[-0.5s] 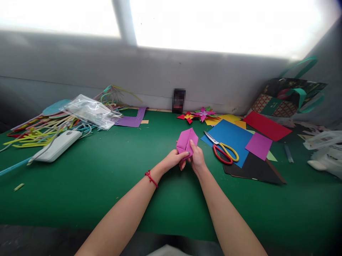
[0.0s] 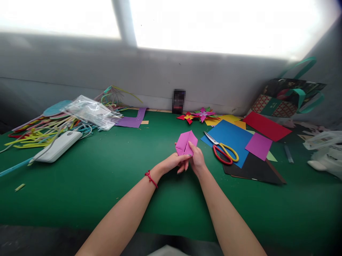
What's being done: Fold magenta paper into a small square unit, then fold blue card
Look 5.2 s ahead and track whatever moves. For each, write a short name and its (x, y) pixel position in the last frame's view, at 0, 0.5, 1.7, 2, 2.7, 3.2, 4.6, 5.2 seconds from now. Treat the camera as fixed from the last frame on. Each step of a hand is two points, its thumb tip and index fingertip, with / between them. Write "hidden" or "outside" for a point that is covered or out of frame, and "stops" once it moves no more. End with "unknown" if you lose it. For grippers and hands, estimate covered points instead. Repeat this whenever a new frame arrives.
folded magenta paper: (186, 144) (186, 146) (186, 144) (186, 143) (188, 139) (188, 142) (187, 136) (193, 147)
left hand: (190, 155)/(187, 169) (193, 159)/(193, 174) (185, 145)/(186, 146) (188, 150)/(187, 147) (178, 149)/(182, 137) (182, 144)/(182, 144) (182, 145)/(182, 142) (180, 147)/(184, 143)
right hand: (190, 141)/(182, 141) (189, 143)/(182, 143) (188, 142)/(185, 143) (189, 141)/(185, 143) (180, 146)/(180, 138) (189, 142)/(188, 140) (188, 142)/(186, 138) (186, 146)/(189, 137)

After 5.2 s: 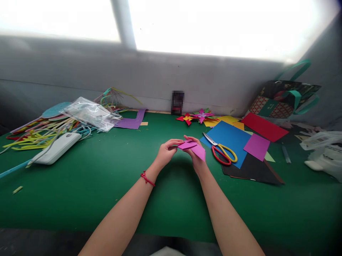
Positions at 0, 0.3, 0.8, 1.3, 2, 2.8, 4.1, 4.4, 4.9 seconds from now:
folded magenta paper: (192, 148) (191, 144) (182, 147) (180, 149) (188, 154) (185, 159) (179, 148) (181, 150) (183, 146)
left hand: (179, 148)/(183, 144) (173, 139)/(179, 145) (175, 140)/(177, 141) (173, 140)/(176, 140) (181, 146)/(183, 138) (182, 151)/(182, 143) (175, 145)/(175, 142) (176, 146)/(177, 144) (181, 149)/(181, 142)
right hand: (185, 147)/(189, 138) (185, 146)/(188, 140) (190, 144)/(192, 135) (192, 142)/(188, 138) (185, 147)/(179, 146) (187, 144)/(183, 147) (181, 156)/(178, 152) (182, 156)/(177, 150) (184, 152)/(183, 149)

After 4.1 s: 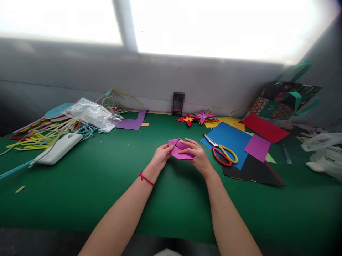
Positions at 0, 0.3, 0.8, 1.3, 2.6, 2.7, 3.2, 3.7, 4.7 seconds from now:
folded magenta paper: (180, 149) (182, 151) (184, 147) (189, 144) (189, 143) (190, 143) (189, 142) (189, 143) (189, 145)
left hand: (175, 145)/(176, 143) (177, 147)/(178, 145) (182, 149)/(182, 142) (185, 148)/(185, 142) (186, 149)/(186, 143) (186, 149)/(186, 142) (185, 148)/(185, 142) (185, 147)/(186, 142) (185, 149)/(187, 147)
right hand: (182, 157)/(179, 153) (182, 156)/(178, 151) (185, 152)/(184, 150) (188, 146)/(191, 141) (188, 145)/(190, 144) stops

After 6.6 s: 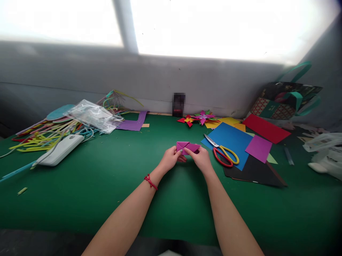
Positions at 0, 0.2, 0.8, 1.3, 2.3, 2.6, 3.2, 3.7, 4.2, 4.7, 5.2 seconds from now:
folded magenta paper: (186, 148) (180, 140) (185, 143) (184, 142) (188, 146) (189, 147) (194, 146) (196, 146) (184, 153) (179, 149) (179, 150)
left hand: (184, 149)/(184, 151) (178, 143)/(178, 146) (182, 146)/(181, 149) (182, 146)/(180, 150) (185, 151)/(183, 162) (185, 153)/(183, 163) (179, 143)/(186, 157) (175, 143)/(180, 155) (180, 145)/(181, 149) (179, 144)/(175, 149) (179, 144)/(175, 149)
right hand: (187, 148)/(190, 147) (194, 144)/(195, 143) (184, 148)/(179, 150) (183, 148)/(181, 155) (188, 144)/(180, 153) (187, 146)/(179, 152) (192, 143)/(190, 154) (193, 143)/(186, 144) (182, 152)/(176, 159) (179, 157)/(176, 165) (180, 156)/(172, 166)

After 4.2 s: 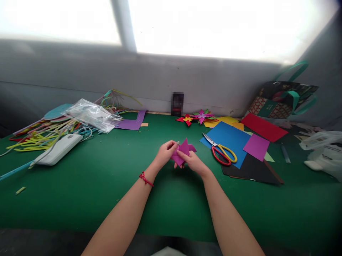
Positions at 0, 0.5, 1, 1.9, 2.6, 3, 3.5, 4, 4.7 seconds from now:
folded magenta paper: (182, 152) (177, 148) (178, 149) (176, 150) (179, 146) (179, 146) (182, 149) stops
left hand: (179, 144)/(180, 148) (178, 143)/(173, 148) (177, 143)/(173, 148) (177, 145)/(172, 149) (179, 145)/(176, 150) (178, 144)/(177, 150) (180, 147)/(178, 152) stops
right hand: (180, 151)/(174, 158) (178, 155)/(174, 164) (178, 155)/(171, 165) (173, 159)/(169, 168) (174, 153)/(173, 159) (177, 151)/(172, 160) (177, 153)/(177, 167) (177, 153)/(177, 169) (179, 150)/(181, 162)

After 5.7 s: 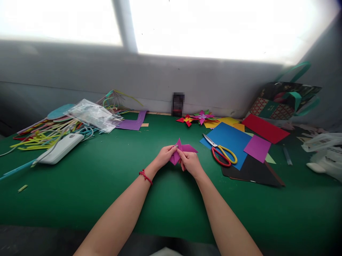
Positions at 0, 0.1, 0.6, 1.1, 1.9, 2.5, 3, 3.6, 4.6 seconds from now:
folded magenta paper: (180, 151) (179, 152) (179, 147) (186, 145) (184, 145) (178, 142) (179, 143) (182, 150) (191, 145)
right hand: (179, 151)/(180, 164) (179, 151)/(180, 164) (176, 150)/(177, 158) (184, 145)/(184, 150) (183, 145)/(184, 151) (178, 149)/(177, 159) (177, 152)/(175, 159) (181, 149)/(184, 160) (191, 143)/(192, 157)

